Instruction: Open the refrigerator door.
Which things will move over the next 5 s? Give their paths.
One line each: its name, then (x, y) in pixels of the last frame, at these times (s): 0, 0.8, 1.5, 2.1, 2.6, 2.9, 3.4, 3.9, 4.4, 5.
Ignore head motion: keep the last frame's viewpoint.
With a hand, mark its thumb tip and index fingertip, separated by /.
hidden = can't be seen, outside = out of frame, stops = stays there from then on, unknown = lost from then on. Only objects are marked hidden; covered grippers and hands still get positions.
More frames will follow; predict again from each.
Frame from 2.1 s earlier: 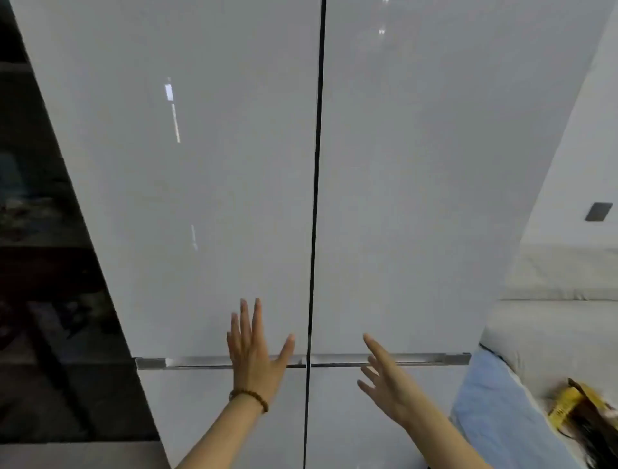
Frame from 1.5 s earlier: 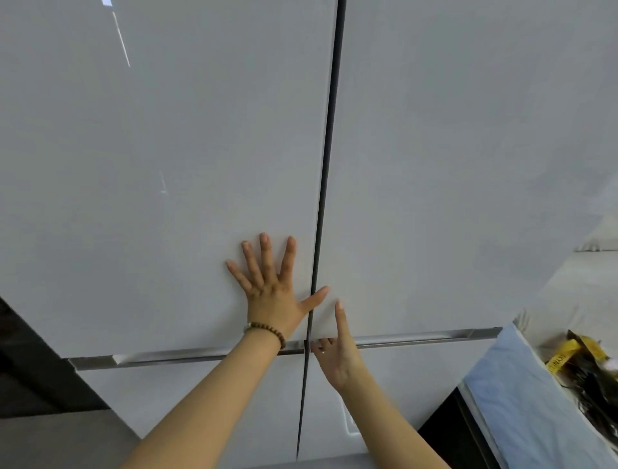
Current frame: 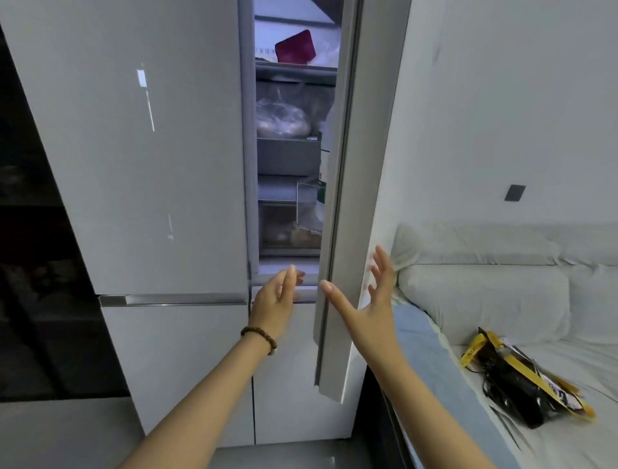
white upper refrigerator door (right-hinged): (362, 179) (495, 141) (376, 259) stops
white upper refrigerator door (left-hinged, with display): (145, 145) (145, 145) (145, 145) (145, 145) (174, 169) (176, 178) (163, 176) (111, 156) outside outside
left hand: (292, 264)/(306, 272) (485, 256)/(482, 210) (240, 266)/(221, 236) (229, 242)/(206, 217) (230, 242)/(207, 218) (230, 243)/(206, 219) (224, 255)/(179, 232) (135, 290)/(56, 263) (11, 249)/outside outside
right hand: (323, 286)/(375, 245) (524, 273)/(581, 255) (317, 261)/(337, 242) (251, 258)/(253, 272) (247, 254)/(236, 272) (245, 254)/(240, 275) (228, 286)/(247, 301) (166, 260)/(181, 242) (29, 263)/(7, 269) outside

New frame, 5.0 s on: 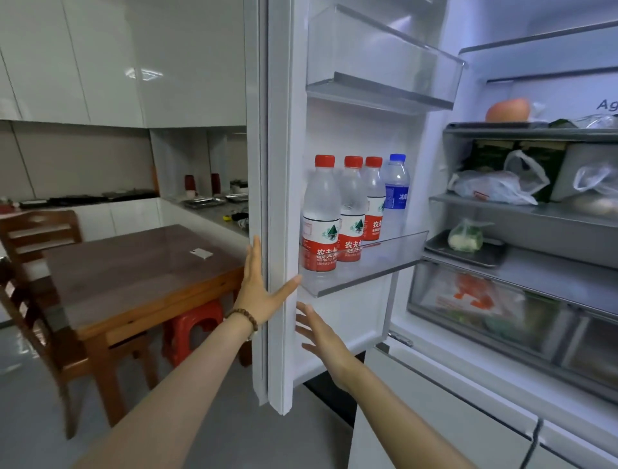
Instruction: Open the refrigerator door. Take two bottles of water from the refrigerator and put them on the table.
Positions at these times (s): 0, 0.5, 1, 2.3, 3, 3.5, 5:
white upper refrigerator door (left-hinged, with display): (338, 160) (368, 154) stops
green-capped water bottle: hidden hidden hidden hidden outside outside (17, 233)
left hand: (301, 275)/(255, 233) (350, 248)/(296, 213) outside unknown
right hand: (305, 302)/(293, 300) (393, 305)/(383, 304) outside unknown

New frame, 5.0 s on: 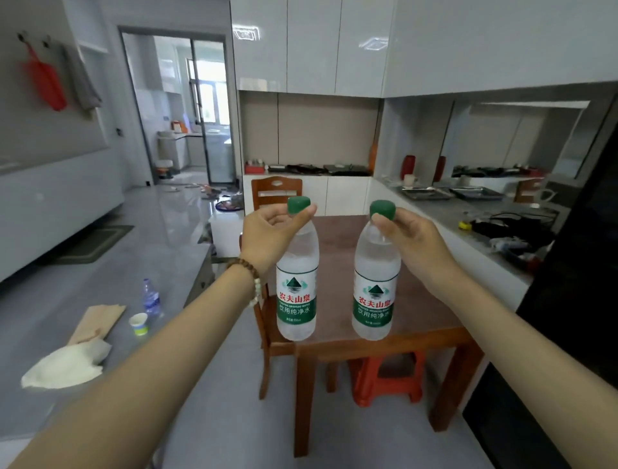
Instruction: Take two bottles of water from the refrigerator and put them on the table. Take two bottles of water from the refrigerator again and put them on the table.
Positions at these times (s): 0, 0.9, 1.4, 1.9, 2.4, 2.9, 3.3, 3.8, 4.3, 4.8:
green-capped water bottle: (376, 276) (328, 261) (324, 270) (325, 271) (324, 271) stops
green-capped water bottle: (296, 273) (306, 260) (307, 270) stops
left hand: (314, 207)/(306, 208) (312, 236)/(310, 232) (314, 246)/(311, 243) (314, 246)/(312, 242) (313, 237)/(307, 234) (375, 248)/(378, 239) (502, 354)/(531, 334) unknown
right hand: (370, 215)/(364, 211) (328, 239)/(326, 241) (324, 247)/(320, 246) (324, 247)/(320, 245) (324, 244)/(322, 238) (401, 265)/(414, 251) (519, 399)/(613, 391) unknown

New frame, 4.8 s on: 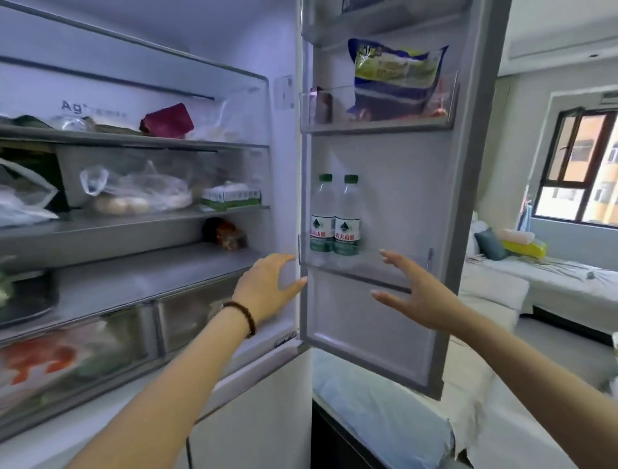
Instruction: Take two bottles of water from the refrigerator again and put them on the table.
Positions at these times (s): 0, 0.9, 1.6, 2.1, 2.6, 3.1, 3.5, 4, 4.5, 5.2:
green-capped water bottle: (348, 219) (350, 218) (349, 200) (313, 179) (186, 306) hidden hidden hidden hidden hidden
green-capped water bottle: (323, 217) (325, 214) (321, 197) (282, 180) (134, 360) hidden hidden hidden hidden hidden
left hand: (306, 277)/(294, 254) (337, 191)/(328, 181) (333, 188)/(327, 171) (293, 166)/(280, 144) (157, 278)/(62, 237) unknown
right hand: (369, 292)/(378, 247) (342, 195)/(354, 187) (336, 198)/(350, 171) (308, 175)/(317, 138) (202, 299)/(145, 217) unknown

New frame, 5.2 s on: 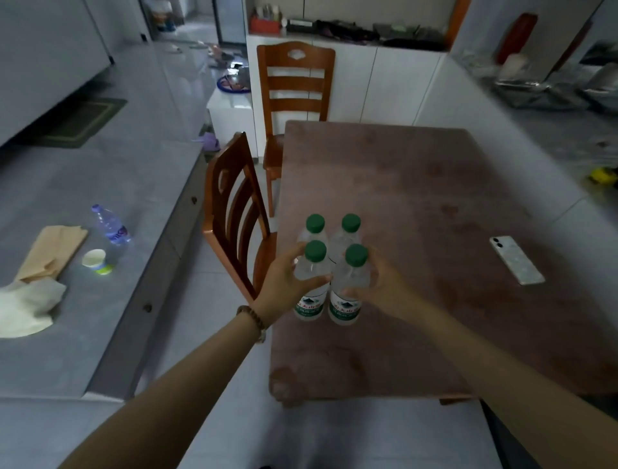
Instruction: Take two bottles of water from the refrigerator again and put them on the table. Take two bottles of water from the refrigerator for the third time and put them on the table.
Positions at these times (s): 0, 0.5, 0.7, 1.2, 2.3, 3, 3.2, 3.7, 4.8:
green-capped water bottle: (349, 287) (349, 292) (349, 291) (348, 291) hidden hidden hidden hidden (350, 307)
green-capped water bottle: (311, 284) (314, 287) (313, 288) (315, 289) hidden hidden hidden hidden (317, 314)
left hand: (330, 274)/(321, 247) (336, 280)/(324, 252) (330, 287)/(319, 252) (338, 284)/(323, 242) unknown
right hand: (340, 291)/(347, 251) (343, 299)/(346, 260) (342, 298)/(345, 259) (347, 296)/(358, 255) unknown

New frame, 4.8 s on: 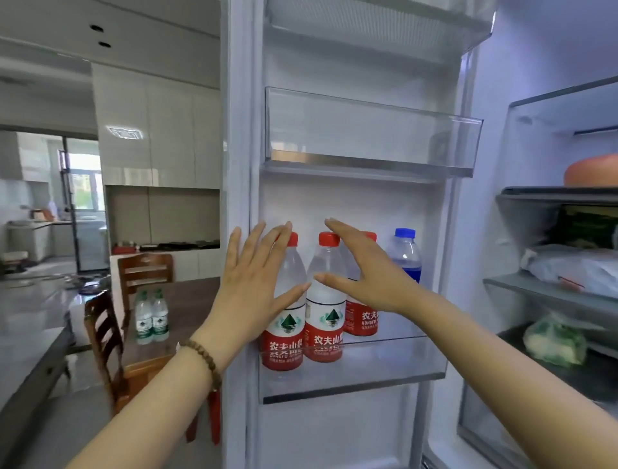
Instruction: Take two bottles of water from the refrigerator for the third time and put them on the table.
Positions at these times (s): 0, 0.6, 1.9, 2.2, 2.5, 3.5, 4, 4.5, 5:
red-capped water bottle: (285, 308) (297, 311) (225, 295) (68, 354) outside (113, 292) (163, 278) (178, 287) (176, 304)
red-capped water bottle: (325, 303) (335, 305) (323, 276) (179, 341) (36, 352) (155, 275) (187, 277) (197, 292) (191, 305)
left hand: (308, 277)/(285, 228) (329, 280)/(299, 225) (263, 232)/(227, 189) (87, 277)/(65, 235) outside (115, 263)/(119, 260) (166, 258)/(166, 256) (182, 272)/(180, 270) (179, 289)/(178, 286)
right hand: (315, 273)/(325, 216) (334, 287)/(343, 233) (337, 233)/(339, 163) (139, 306)/(149, 238) outside (134, 253)/(145, 243) (173, 258)/(181, 253) (187, 278)/(190, 273) (184, 293)/(186, 286)

